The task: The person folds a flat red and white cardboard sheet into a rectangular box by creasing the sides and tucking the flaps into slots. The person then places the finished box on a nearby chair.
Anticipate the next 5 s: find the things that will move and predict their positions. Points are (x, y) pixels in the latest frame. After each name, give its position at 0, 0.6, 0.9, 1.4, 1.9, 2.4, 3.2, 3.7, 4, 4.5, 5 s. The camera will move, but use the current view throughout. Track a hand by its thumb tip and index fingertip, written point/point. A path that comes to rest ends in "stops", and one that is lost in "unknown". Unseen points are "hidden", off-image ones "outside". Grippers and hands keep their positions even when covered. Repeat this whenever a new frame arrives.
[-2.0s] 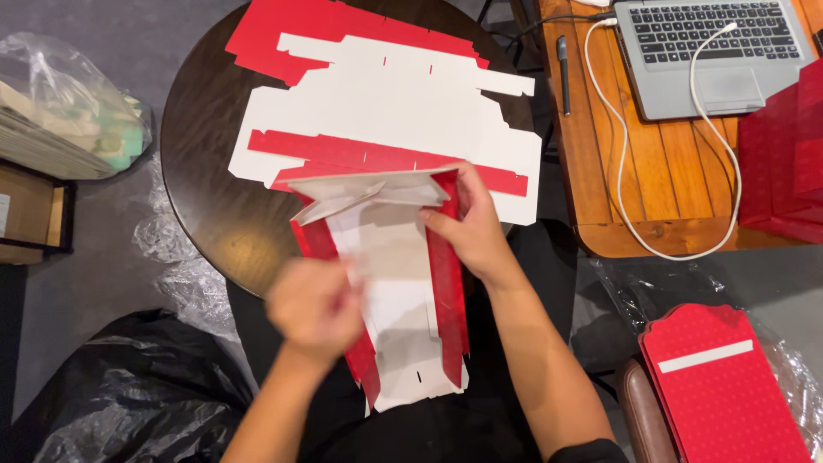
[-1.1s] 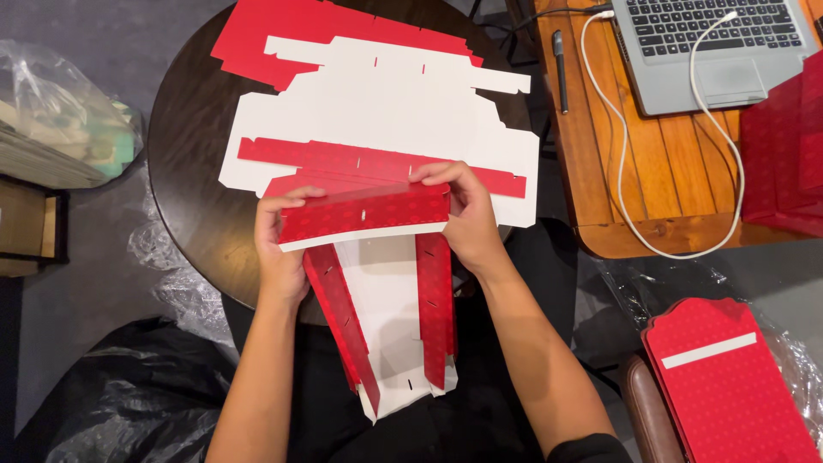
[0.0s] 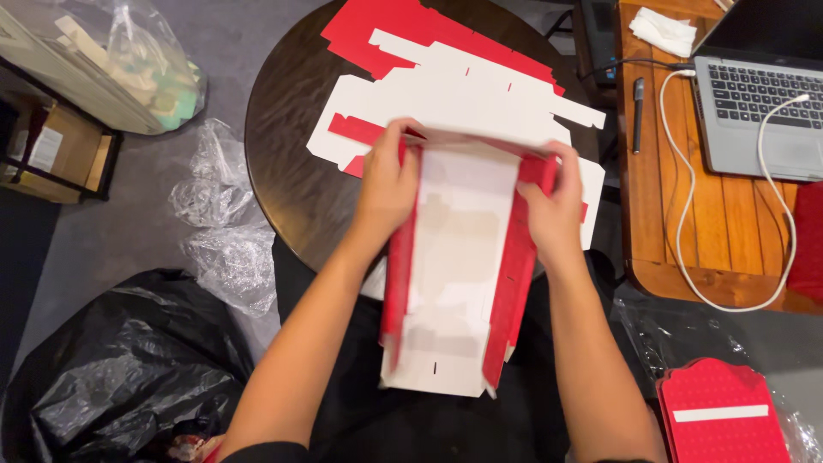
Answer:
red and white cardboard box: (457, 257) (445, 293) (445, 293) (447, 294) stops
left hand: (413, 145)/(418, 124) (389, 198)/(403, 148) (393, 197)/(400, 137) (396, 188)/(405, 149) (407, 178)/(400, 155) (415, 194)/(421, 178) (433, 180)/(433, 172) (421, 173)/(423, 157) (428, 170)/(429, 161) (423, 176)/(407, 114) (426, 166)/(423, 157)
right hand: (524, 189)/(540, 149) (498, 209)/(506, 172) (501, 211)/(507, 165) (501, 202)/(527, 149) (505, 201)/(506, 179) (497, 202)/(480, 170) (490, 192)/(476, 177) (501, 188)/(525, 146) (488, 174)/(517, 144) (483, 176)/(510, 148) (480, 175)/(496, 161)

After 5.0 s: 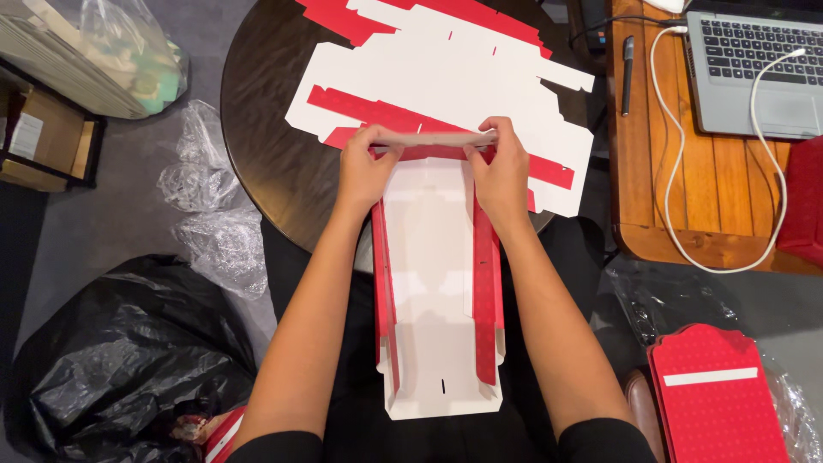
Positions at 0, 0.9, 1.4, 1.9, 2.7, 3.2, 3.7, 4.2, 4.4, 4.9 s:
red and white cardboard box: (435, 270) (435, 275) (437, 275) (438, 276) (439, 279) (440, 278) (444, 280) stops
left hand: (409, 134)/(405, 124) (387, 169)/(424, 136) (422, 163)/(418, 128) (424, 172)/(415, 152) (420, 171)/(412, 158) (412, 153)/(418, 144) (415, 157)/(420, 149) (445, 170)/(429, 150) (440, 176)/(426, 157) (401, 170)/(409, 161)
right hand: (466, 142)/(482, 126) (462, 199)/(464, 136) (464, 166)/(467, 144) (455, 181)/(459, 148) (460, 179)/(456, 149) (466, 169)/(468, 154) (481, 163)/(471, 152) (450, 175)/(460, 156) (451, 175)/(461, 163) (467, 171)/(464, 163)

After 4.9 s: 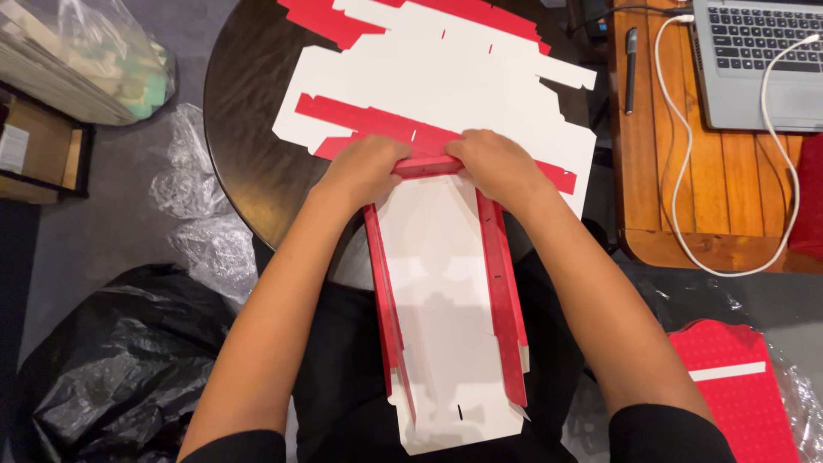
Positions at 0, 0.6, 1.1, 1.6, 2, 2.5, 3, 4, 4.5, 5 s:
red and white cardboard box: (441, 293) (438, 295) (437, 299) (454, 266) (458, 252) (482, 289) (488, 296) (512, 307) (514, 308) (498, 304)
left hand: (395, 175)/(403, 166) (372, 176)/(384, 170) (371, 175)/(378, 168) (402, 183)/(397, 159) (361, 206)/(354, 150) (375, 259)/(369, 219) (385, 265)/(381, 228) (402, 266)/(395, 236) (398, 265)/(399, 230) (400, 253)/(391, 207)
right hand: (465, 173)/(461, 165) (472, 168)/(459, 162) (475, 172)/(464, 159) (457, 159)/(451, 119) (504, 246)/(512, 219) (554, 291)/(554, 251) (544, 282)/(552, 264) (432, 255)/(433, 253) (440, 246)/(451, 256) (423, 297)/(421, 289)

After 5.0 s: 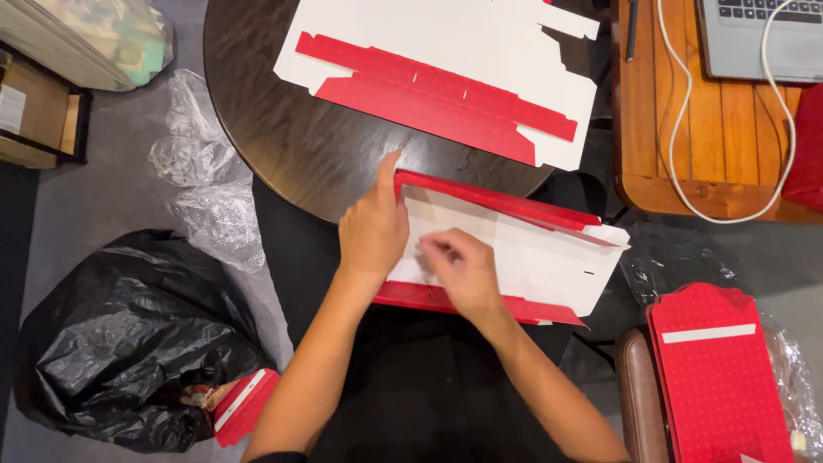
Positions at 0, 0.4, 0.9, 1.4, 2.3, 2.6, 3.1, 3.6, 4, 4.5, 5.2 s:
red and white cardboard box: (496, 250) (516, 218) (516, 229) (523, 236) (524, 249) (523, 251) (530, 217) (513, 206) (488, 190) (463, 206) (448, 209)
left hand: (400, 200)/(392, 151) (416, 244)/(406, 189) (399, 254)/(399, 202) (403, 261)/(404, 214) (404, 263)/(405, 225) (401, 263)/(402, 226) (389, 262)/(376, 224) (387, 271)/(389, 245) (373, 265)/(372, 229) (402, 215)/(381, 157) (389, 184)/(382, 160)
right hand: (422, 242)/(420, 236) (456, 276)/(444, 248) (429, 289)/(435, 249) (423, 293)/(431, 251) (429, 280)/(422, 266) (423, 289)/(417, 274) (472, 336)/(470, 333) (483, 282)/(514, 248) (479, 261)/(495, 234) (494, 262)/(506, 221) (501, 205)/(529, 170)

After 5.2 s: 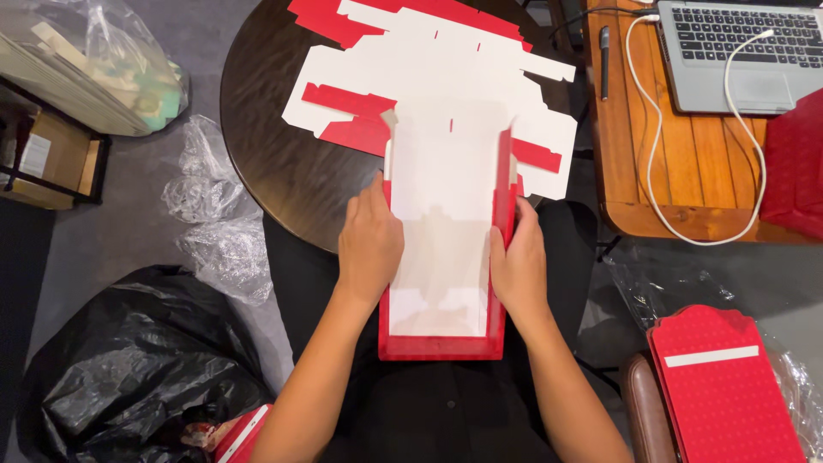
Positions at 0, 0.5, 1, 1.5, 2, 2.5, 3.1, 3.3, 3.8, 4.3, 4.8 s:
red and white cardboard box: (445, 237) (442, 236) (449, 238) (442, 250) (445, 256) (445, 256) (446, 255) (446, 256) (446, 257) (444, 259) (444, 277)
left hand: (389, 215)/(382, 193) (386, 214)/(372, 155) (389, 242)/(374, 201) (419, 183)/(429, 153) (422, 177)/(431, 154) (425, 179)/(437, 159) (424, 182)/(438, 165) (428, 185)/(439, 168) (425, 183)/(437, 167) (436, 188)/(446, 173) (436, 213)/(449, 193)
right hand: (495, 232)/(520, 199) (493, 213)/(510, 159) (504, 255)/(541, 216) (485, 188)/(486, 171) (483, 181)/(476, 160) (487, 189)/(466, 156) (487, 187)/(467, 155) (487, 189)/(465, 156) (486, 191)/(467, 156) (473, 181)/(472, 168) (466, 190)/(462, 166)

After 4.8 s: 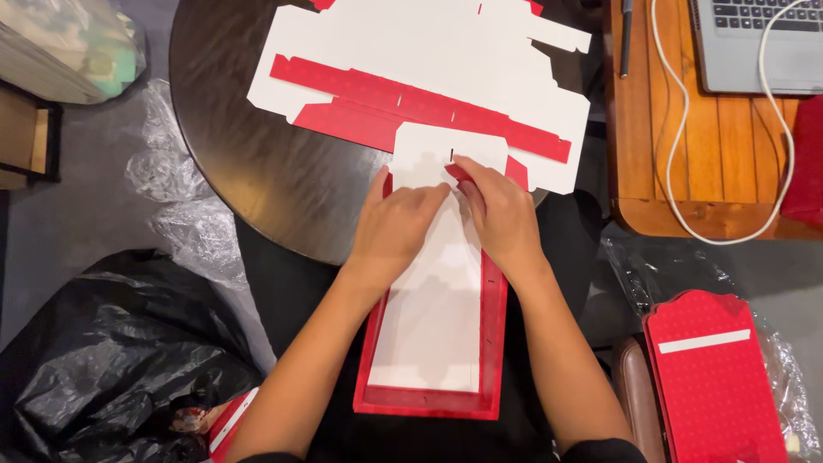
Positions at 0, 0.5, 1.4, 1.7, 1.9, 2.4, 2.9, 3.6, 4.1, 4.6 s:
red and white cardboard box: (437, 279) (437, 271) (439, 285) (439, 286) (438, 284) (438, 285) (437, 287) (436, 279) (436, 270) (450, 266)
left hand: (428, 207)/(443, 185) (430, 220)/(444, 193) (428, 215)/(443, 189) (420, 206)/(432, 190) (420, 205)/(434, 187) (422, 200)/(432, 191) (406, 216)/(399, 160) (395, 234)/(414, 184) (391, 224)/(379, 162) (392, 255)/(372, 207)
right hand: (462, 183)/(458, 156) (477, 200)/(458, 178) (467, 206)/(450, 173) (464, 201)/(455, 162) (467, 205)/(447, 173) (458, 201)/(443, 171) (462, 210)/(462, 156) (478, 216)/(462, 171) (493, 219)/(516, 165) (520, 248)/(556, 213)

